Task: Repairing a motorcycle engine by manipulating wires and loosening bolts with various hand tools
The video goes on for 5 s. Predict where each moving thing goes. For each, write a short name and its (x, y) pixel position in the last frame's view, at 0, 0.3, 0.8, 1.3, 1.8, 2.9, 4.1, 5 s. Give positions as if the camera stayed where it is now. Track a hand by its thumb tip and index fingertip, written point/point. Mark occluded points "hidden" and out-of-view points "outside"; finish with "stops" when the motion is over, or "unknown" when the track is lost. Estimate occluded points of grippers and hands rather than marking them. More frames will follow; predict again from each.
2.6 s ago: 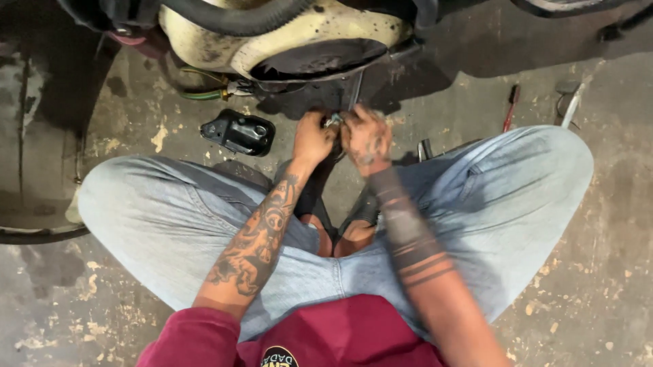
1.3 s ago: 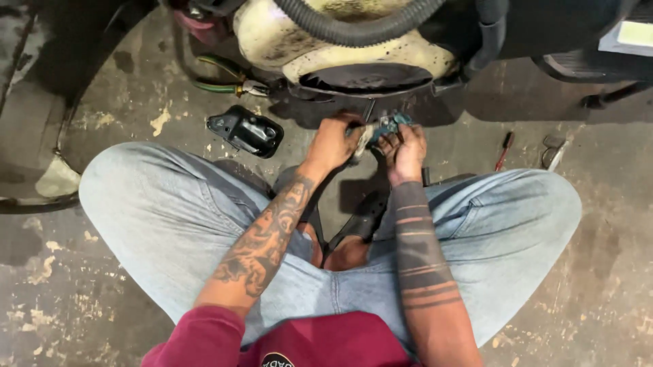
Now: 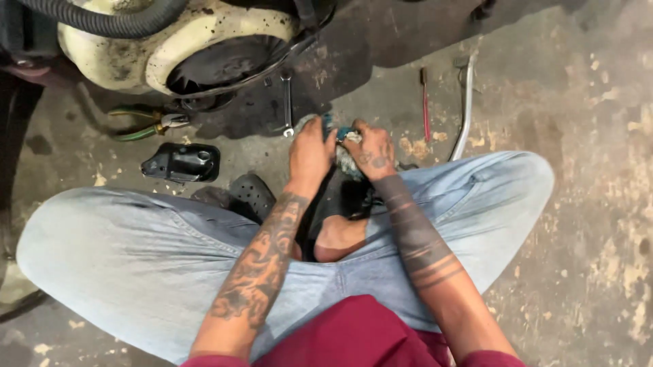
teal and white rag: (344, 141) (342, 144) (334, 138) (417, 115) stops
silver kick-start lever: (467, 107) (467, 107) (467, 107) (467, 107) (467, 107) (600, 96) (353, 114) (384, 91)
left hand: (336, 135)/(324, 122) (320, 151)/(313, 136) (311, 160)/(304, 152) (309, 151)/(308, 145) (250, 185)/(249, 179) (339, 151)/(342, 143) (293, 150)/(286, 132) (288, 123)/(287, 112)
right hand: (346, 143)/(353, 132) (360, 143)/(356, 135) (355, 126)/(364, 126) (509, 131)/(520, 110) (489, 233)/(494, 227) (560, 131)/(553, 121) (362, 103)/(370, 115) (353, 97)/(362, 94)

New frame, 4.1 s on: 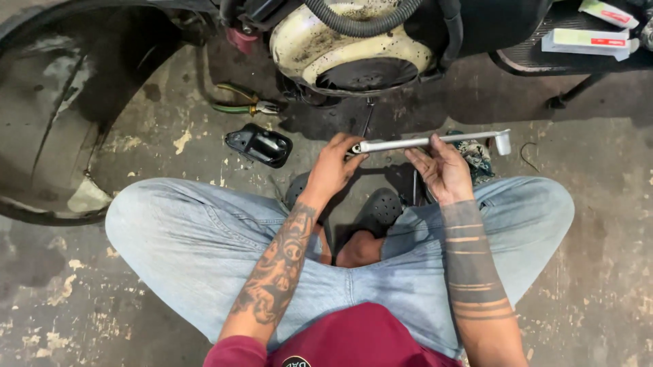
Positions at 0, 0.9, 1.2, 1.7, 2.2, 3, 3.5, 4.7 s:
silver kick-start lever: (428, 142) (461, 131) (463, 130) (466, 127) (470, 123) (469, 121) (467, 116) (386, 121)
left hand: (366, 157)/(365, 140) (362, 134)/(364, 125) (364, 134)/(364, 126) (363, 134)/(365, 126) (360, 135)/(365, 129) (358, 132)/(361, 128) stops
right hand: (437, 135)/(441, 148) (434, 127)/(441, 127) (434, 126)/(440, 125) (437, 125)/(442, 124) (439, 127)/(443, 121) (439, 126)/(440, 120) (436, 123)/(438, 117) (387, 137)/(393, 132)

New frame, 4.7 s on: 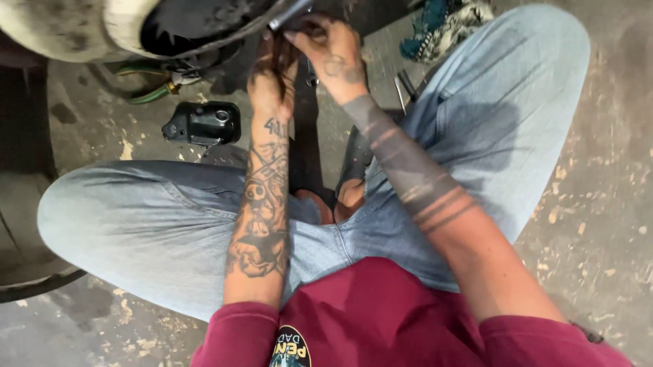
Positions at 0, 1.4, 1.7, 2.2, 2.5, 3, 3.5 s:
silver kick-start lever: (292, 11) (291, 14) outside outside outside outside outside
left hand: (267, 45)/(275, 31) (277, 42)/(267, 37) (273, 24)/(264, 18) outside (291, 31)/outside outside (312, 16)/(308, 13)
right hand: (293, 36)/(302, 24) outside/(649, 107) (622, 111)/(621, 101) (515, 86)/(515, 76) (483, 97)/(487, 90) (479, 89)/(488, 75) (499, 104)/(505, 94)

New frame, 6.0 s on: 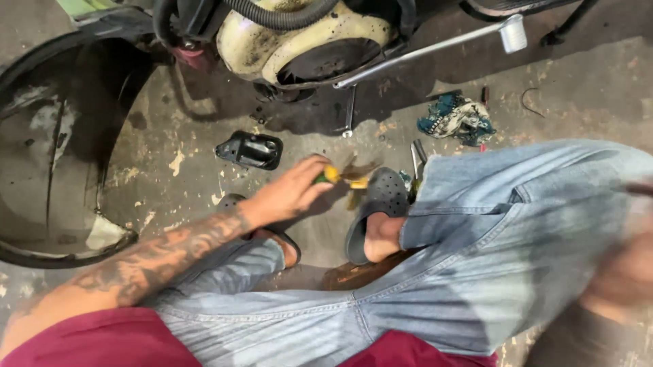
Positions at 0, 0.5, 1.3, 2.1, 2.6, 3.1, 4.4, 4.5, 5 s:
green and yellow handled pliers: (342, 176) (404, 176) (385, 132) (379, 135) (383, 148) (386, 128) (390, 124) (388, 127) (386, 149)
left hand: (327, 187)/(330, 173) (391, 183)/(398, 172) (319, 132)/(311, 134) (327, 126)/(323, 129) (327, 125)/(322, 131) (328, 125)/(324, 132) stops
right hand: (583, 195)/(610, 171) (378, 208)/(381, 189) (399, 147)/(397, 113) (386, 135)/(387, 121) (393, 142)/(389, 126) (396, 138)/(398, 113) (399, 142)/(394, 118) (398, 142)/(398, 114) (392, 135)/(387, 121)

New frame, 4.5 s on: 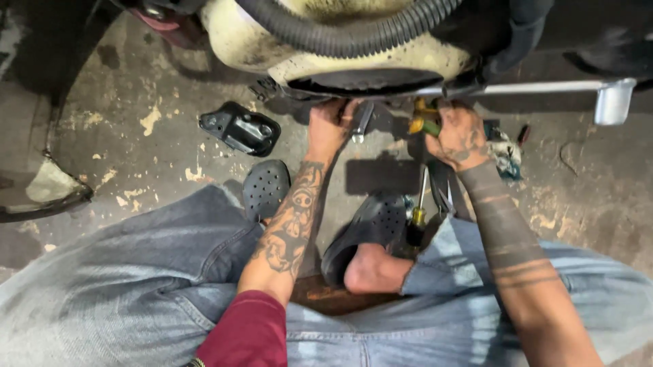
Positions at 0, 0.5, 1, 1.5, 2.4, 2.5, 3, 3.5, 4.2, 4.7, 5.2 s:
green and yellow handled pliers: (423, 116) (416, 145) (421, 115) (436, 127) (434, 143) (443, 142) (460, 132) (481, 148) stops
left hand: (356, 101)/(349, 110) (354, 101)/(348, 110) (355, 102)/(348, 112) (358, 98)/(352, 106) (336, 99)/(342, 95) (344, 117)/(339, 108) (328, 154)/(322, 133) (222, 99)/(215, 85) (175, 117)/(175, 92) (202, 119)/(204, 96) (290, 142)/(291, 120)
right hand: (429, 138)/(440, 104) (428, 130)/(428, 111) (424, 137)/(436, 102) (445, 151)/(457, 121) (455, 168)/(461, 148) (461, 168)/(469, 151) (467, 163)/(490, 139) (407, 136)/(404, 128) (260, 93)/(271, 81) (274, 102)/(279, 95) (417, 116)/(420, 106)

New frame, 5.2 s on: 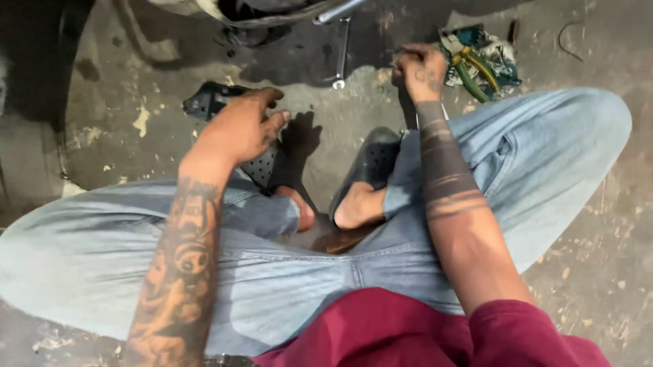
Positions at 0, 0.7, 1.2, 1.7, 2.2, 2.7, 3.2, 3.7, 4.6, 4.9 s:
left hand: (281, 112)/(277, 94) (328, 103)/(327, 61) (333, 102)/(329, 59) (334, 100)/(327, 65) (335, 100)/(330, 54) (334, 99)/(331, 53) (336, 101)/(334, 57) (338, 103)/(334, 61) (337, 106)/(335, 64) (336, 105)/(329, 69)
right hand: (402, 59)/(403, 49) (379, 55)/(380, 41) (374, 44)/(377, 32) (379, 45)/(378, 34) (381, 39)/(382, 33) (385, 37)/(373, 43) (383, 33)/(375, 27) (380, 34)/(371, 30) (385, 34)/(372, 32) unknown

